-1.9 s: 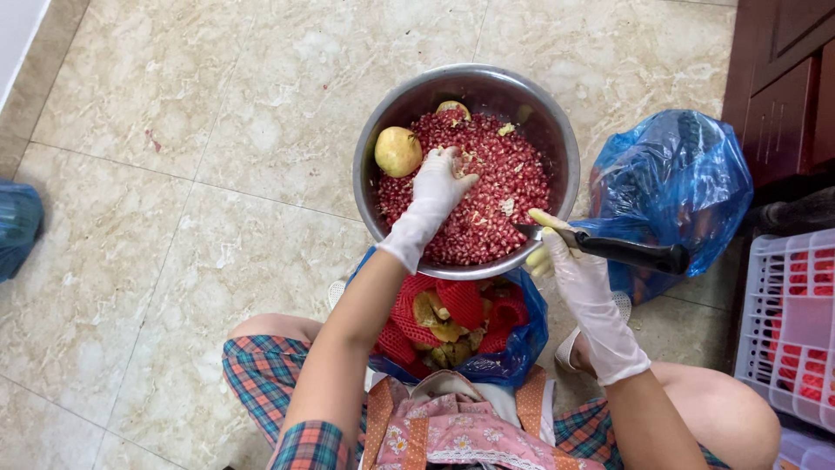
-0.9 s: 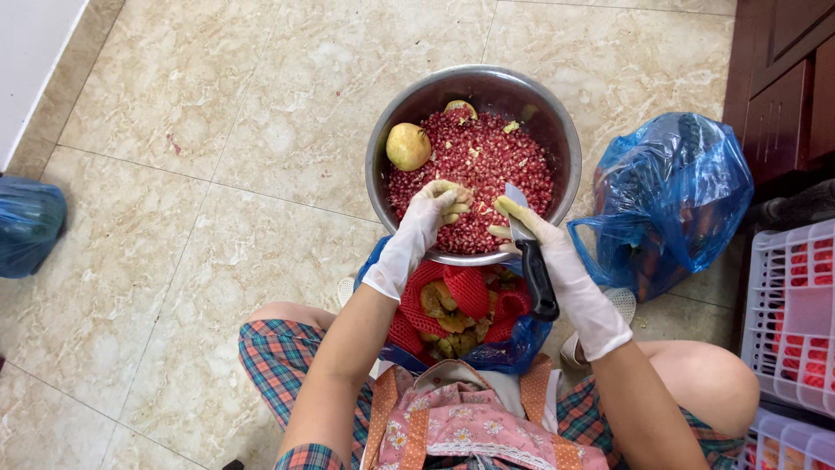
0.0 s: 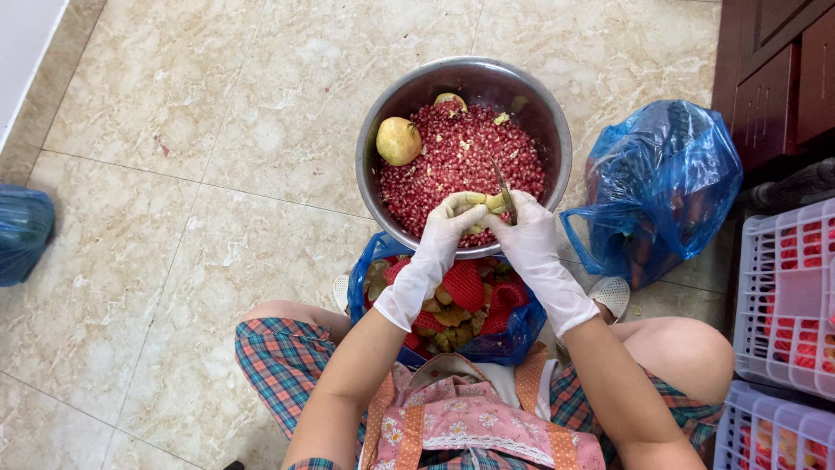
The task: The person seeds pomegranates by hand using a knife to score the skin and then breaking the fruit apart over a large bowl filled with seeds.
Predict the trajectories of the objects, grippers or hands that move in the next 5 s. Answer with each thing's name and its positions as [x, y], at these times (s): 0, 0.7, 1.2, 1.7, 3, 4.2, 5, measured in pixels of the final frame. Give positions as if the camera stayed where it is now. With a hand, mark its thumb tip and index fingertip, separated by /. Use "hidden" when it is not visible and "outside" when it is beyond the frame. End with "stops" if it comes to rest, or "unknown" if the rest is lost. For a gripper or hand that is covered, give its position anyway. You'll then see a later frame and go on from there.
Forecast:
black-handled kitchen knife: [511, 214] [514, 214] [531, 205] [538, 209] hidden [489, 272] [523, 220]
small pomegranate rind piece: [487, 206] [478, 208] [466, 250] hidden [458, 292] hidden hidden
pomegranate piece with pale pith: hidden hidden hidden hidden hidden [473, 193] [488, 218]
left hand: [477, 211]/[480, 200] [481, 218]/[475, 197] [466, 255]/[469, 241] [472, 238]/[455, 230] [469, 299]/[470, 293] [479, 197]/[476, 178] [480, 207]/[489, 202]
right hand: [484, 216]/[495, 203] [492, 212]/[493, 194] [502, 209]/[509, 213] [512, 207]/[519, 192] [486, 202]/[507, 206] [479, 293]/[476, 276] [496, 209]/[496, 208]

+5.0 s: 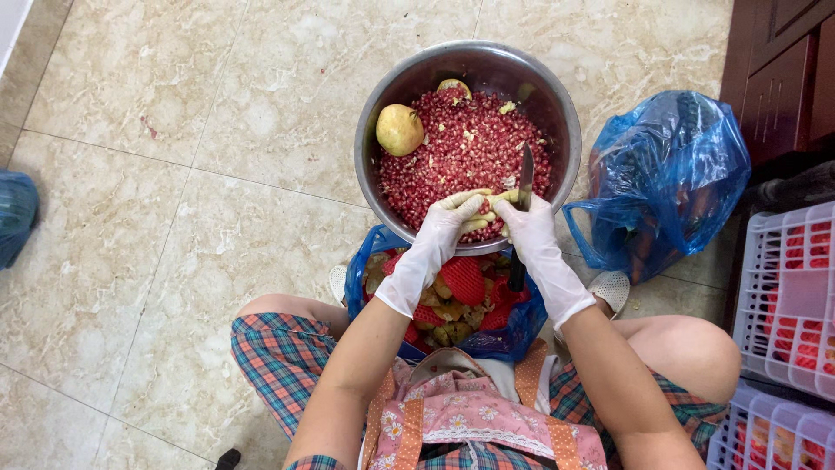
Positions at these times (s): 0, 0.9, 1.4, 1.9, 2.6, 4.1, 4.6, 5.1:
black-handled kitchen knife: [522, 213] [517, 210] [522, 210] [517, 210] [522, 203] [488, 279] [504, 275] [507, 272]
pomegranate piece with pale pith: [487, 210] [488, 209] [485, 208] [484, 202] [489, 211] [479, 276] hidden hidden
left hand: [478, 198]/[488, 193] [480, 202]/[481, 195] [477, 209]/[484, 194] [478, 206]/[480, 194] [482, 209]/[488, 207] [504, 183]/[502, 179] [468, 142]/[470, 130] [466, 139]/[477, 129]
right hand: [495, 201]/[495, 200] [489, 202]/[489, 198] [493, 199]/[494, 192] [488, 200]/[490, 195] [492, 195]/[498, 194] [476, 292]/[476, 276] [492, 289]/[488, 273] [494, 287]/[489, 272]

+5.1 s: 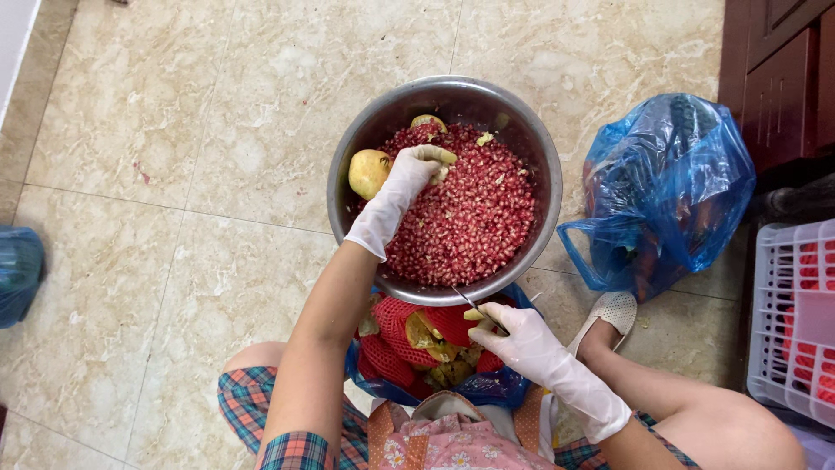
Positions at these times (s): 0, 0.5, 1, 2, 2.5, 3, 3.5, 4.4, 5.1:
black-handled kitchen knife: [487, 317] [479, 321] [576, 271] [507, 274] [526, 237] [518, 230] [550, 230] [478, 255] [467, 259]
yellow-skinned pomegranate wedge: [428, 125] [428, 125] [428, 125] [425, 123] [425, 126] [493, 198] [490, 210] [447, 212] [449, 208]
pale yellow pith scrap: [484, 138] [481, 142] [459, 271] hidden hidden hidden hidden hidden hidden
left hand: [443, 167]/[453, 157] [486, 148]/[477, 145] [461, 279]/[468, 266] [433, 128]/[426, 110] [433, 127]/[427, 105] [458, 194]/[454, 176] [504, 219]/[499, 198] [438, 195]/[449, 190] [441, 196]/[455, 187]
right hand: [474, 336]/[470, 317] [470, 339]/[467, 321] [604, 230]/[548, 232] [508, 275]/[495, 255] [525, 258]/[535, 211] [523, 241]/[528, 213] [554, 245]/[562, 213] [483, 285]/[477, 276] [462, 276]/[462, 279]

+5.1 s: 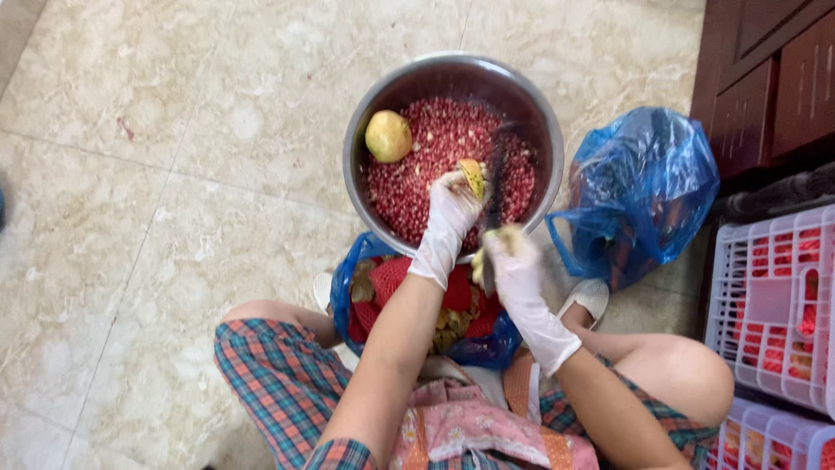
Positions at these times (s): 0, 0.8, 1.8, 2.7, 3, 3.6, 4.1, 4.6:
black-handled kitchen knife: [493, 219] [525, 200] [524, 194] [558, 227] [564, 228] [589, 238] [583, 259] [562, 257]
yellow-skinned pomegranate wedge: [471, 179] [476, 180] [498, 196] hidden hidden hidden hidden hidden
left hand: [460, 172]/[473, 165] [462, 179]/[468, 167] [471, 201]/[477, 181] [424, 138]/[430, 137] [430, 129]/[442, 128] [442, 138]/[441, 140] [458, 305]/[449, 299] [408, 167]/[373, 121]
right hand: [487, 234]/[486, 238] [513, 226]/[506, 224] [510, 199]/[503, 196] [553, 252]/[584, 201] [565, 293]/[548, 212] [611, 228]/[584, 208] [585, 222]/[574, 199] [552, 229]/[560, 191]

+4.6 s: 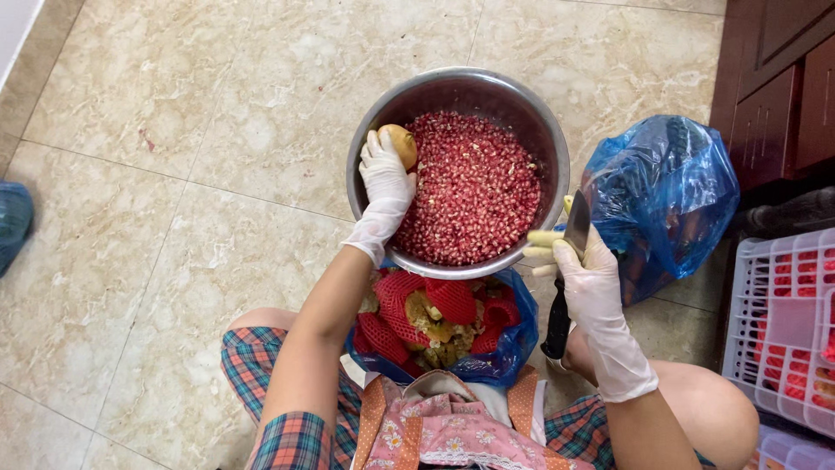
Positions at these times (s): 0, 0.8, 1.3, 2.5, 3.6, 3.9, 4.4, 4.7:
black-handled kitchen knife: [568, 272] [533, 316] [527, 313] [506, 288] [510, 284] [506, 283] [501, 300] [498, 300]
round yellow pomegranate: [394, 149] [423, 151] [441, 187] [446, 241] [457, 231] stops
left hand: [418, 175]/[383, 130] [442, 173]/[419, 123] [439, 189]/[436, 160] [425, 211]/[470, 232] [463, 240]/[449, 197] [452, 222]/[461, 207] [450, 221]/[452, 204] [449, 218]/[450, 203]
right hand: [558, 243]/[568, 203] [501, 252]/[500, 222] [495, 250]/[494, 217] [482, 278]/[483, 233] [492, 265]/[492, 223] [489, 264]/[490, 228] [482, 243]/[479, 222] [480, 237]/[479, 216]

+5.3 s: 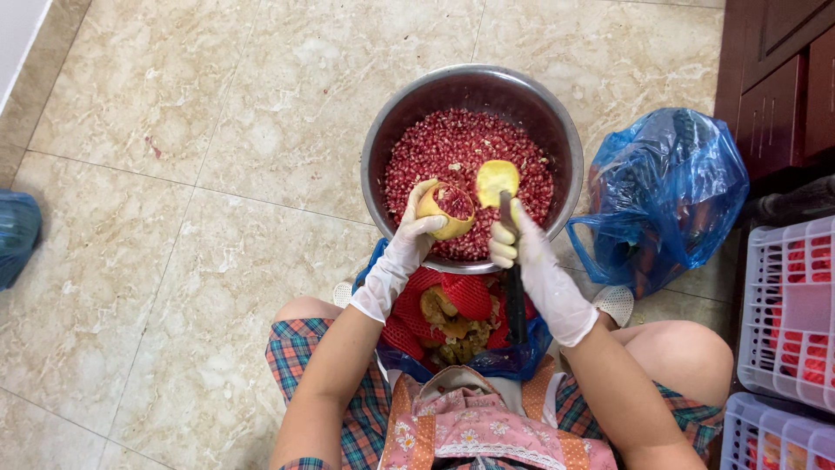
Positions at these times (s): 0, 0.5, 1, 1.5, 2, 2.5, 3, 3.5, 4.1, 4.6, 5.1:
black-handled kitchen knife: [511, 268] [533, 307] [526, 318] [507, 293] [504, 281] [515, 283] [508, 286] [507, 288] [505, 291] [506, 272] [511, 288]
round yellow pomegranate: [445, 210] [413, 197] [435, 208] [447, 213] [453, 220] [451, 205] [453, 209] [451, 220] [454, 206] [460, 214] [454, 197]
round pomegranate rind cap: [497, 181] [466, 248] hidden hidden hidden hidden hidden hidden hidden hidden hidden
left hand: [441, 220]/[437, 179] [391, 182]/[409, 175] [431, 206]/[428, 181] [454, 205]/[439, 181] [440, 199]/[453, 196] [435, 191]/[443, 189] [456, 204]/[444, 177] [437, 192]/[469, 206] [452, 199]/[441, 179] [443, 194]/[462, 197] [445, 187]/[440, 179]
right hand: [520, 198]/[507, 226] [502, 262]/[514, 302] [486, 275]/[473, 252] [474, 246]/[472, 219] [476, 259]/[480, 218] [484, 252]/[484, 217] [477, 244]/[476, 214] [490, 247]/[486, 212] [477, 242]/[477, 209] [484, 253]/[490, 205] [485, 246]/[482, 215]

